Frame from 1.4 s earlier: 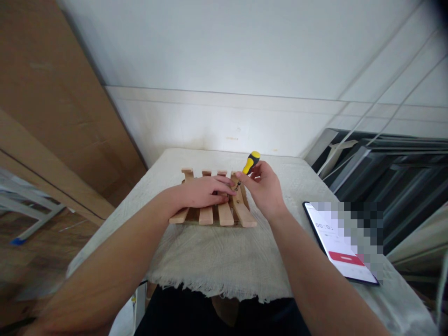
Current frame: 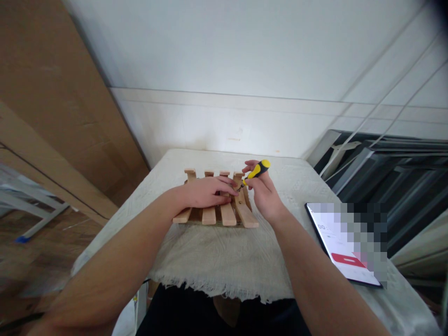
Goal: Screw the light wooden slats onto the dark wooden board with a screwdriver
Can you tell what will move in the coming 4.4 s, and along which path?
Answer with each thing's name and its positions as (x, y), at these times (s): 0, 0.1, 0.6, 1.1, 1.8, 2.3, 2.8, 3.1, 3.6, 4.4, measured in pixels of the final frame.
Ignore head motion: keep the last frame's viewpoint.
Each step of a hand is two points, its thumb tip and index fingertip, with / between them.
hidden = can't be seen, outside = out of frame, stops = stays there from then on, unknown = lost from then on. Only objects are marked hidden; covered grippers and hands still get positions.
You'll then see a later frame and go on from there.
yellow and black screwdriver: (256, 172) (256, 170) (245, 165) (247, 164) (246, 165) (247, 166) (254, 168) (253, 168) (249, 166) (241, 173)
right hand: (247, 180)/(246, 167) (246, 176)/(246, 168) (246, 174)/(243, 170) (241, 174)/(249, 165) (244, 172)/(242, 169) (242, 173)/(244, 168) (242, 174)/(241, 170) (240, 173)/(243, 174) (240, 174)/(248, 174) (239, 178)/(245, 175)

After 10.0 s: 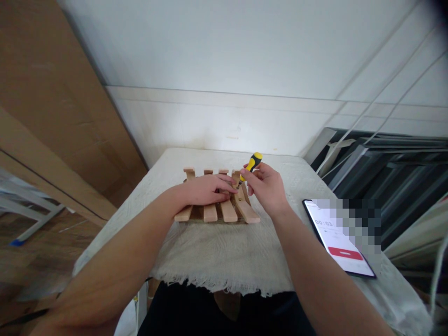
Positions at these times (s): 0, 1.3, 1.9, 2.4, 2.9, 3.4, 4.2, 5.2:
right hand: (241, 170)/(243, 171) (240, 170)/(246, 167) (245, 169)/(245, 162) (244, 172)/(244, 167) (243, 174)/(243, 168) (240, 171)/(243, 172) (242, 177)/(238, 177) (239, 172)/(247, 171)

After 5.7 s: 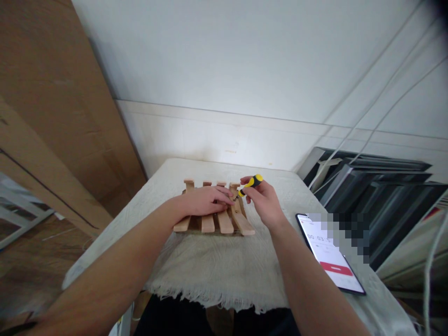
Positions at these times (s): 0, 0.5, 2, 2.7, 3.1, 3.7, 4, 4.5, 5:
yellow and black screwdriver: (252, 184) (251, 182) (260, 190) (252, 192) (254, 192) (249, 194) (254, 197) (252, 200) (251, 193)
dark wooden board with light slats: (214, 210) (214, 210) (214, 210) (213, 211) (215, 215) (216, 226) (217, 227) (215, 219) (212, 205)
left hand: (226, 208)/(235, 209) (226, 209)/(234, 209) (227, 203)/(235, 208) (191, 164)/(191, 190) unknown
right hand: (242, 186)/(241, 183) (239, 184)/(240, 184) (256, 184)/(255, 188) (237, 194)/(243, 198) (244, 196)/(246, 197) (243, 201)/(243, 203) (248, 204)/(249, 205) (241, 208)/(243, 212) (238, 195)/(242, 202)

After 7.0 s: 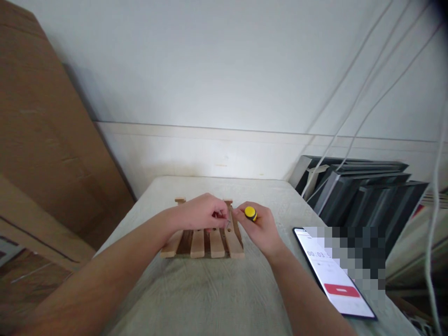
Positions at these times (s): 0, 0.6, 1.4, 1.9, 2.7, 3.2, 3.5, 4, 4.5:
yellow and black screwdriver: (251, 215) (248, 215) (249, 208) (242, 217) (250, 204) (249, 199) stops
left hand: (225, 223)/(223, 226) (221, 230)/(231, 232) (222, 229)/(226, 237) (222, 230)/(221, 242) stops
right hand: (234, 210)/(237, 221) (249, 220)/(248, 225) (238, 214)/(240, 217) (233, 225)/(232, 228) (251, 204)/(240, 196) (247, 199)/(247, 202) (245, 201)/(245, 200) (244, 202)/(244, 202) (247, 201)/(248, 201)

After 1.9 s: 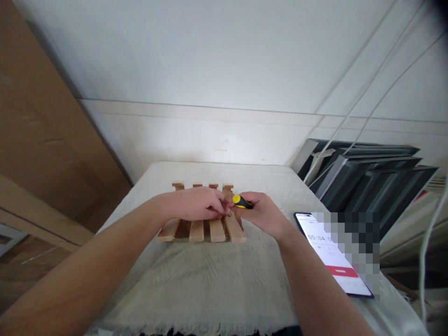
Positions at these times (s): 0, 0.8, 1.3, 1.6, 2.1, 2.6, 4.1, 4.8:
yellow and black screwdriver: (242, 203) (251, 188) (251, 184) (249, 182) (248, 184) (250, 185) (241, 187) (237, 185)
left hand: (221, 216)/(221, 228) (223, 217)/(223, 227) (223, 217)/(221, 227) (222, 216)/(221, 228) (223, 216)/(223, 226) (222, 216)/(221, 227) (225, 208)/(226, 213) (240, 203)/(227, 208)
right hand: (234, 211)/(232, 214) (253, 188)/(242, 181) (248, 183)/(249, 187) (247, 185)/(246, 185) (246, 186)/(246, 187) (248, 185)/(250, 185) (237, 192)/(237, 189) (239, 191)/(236, 187)

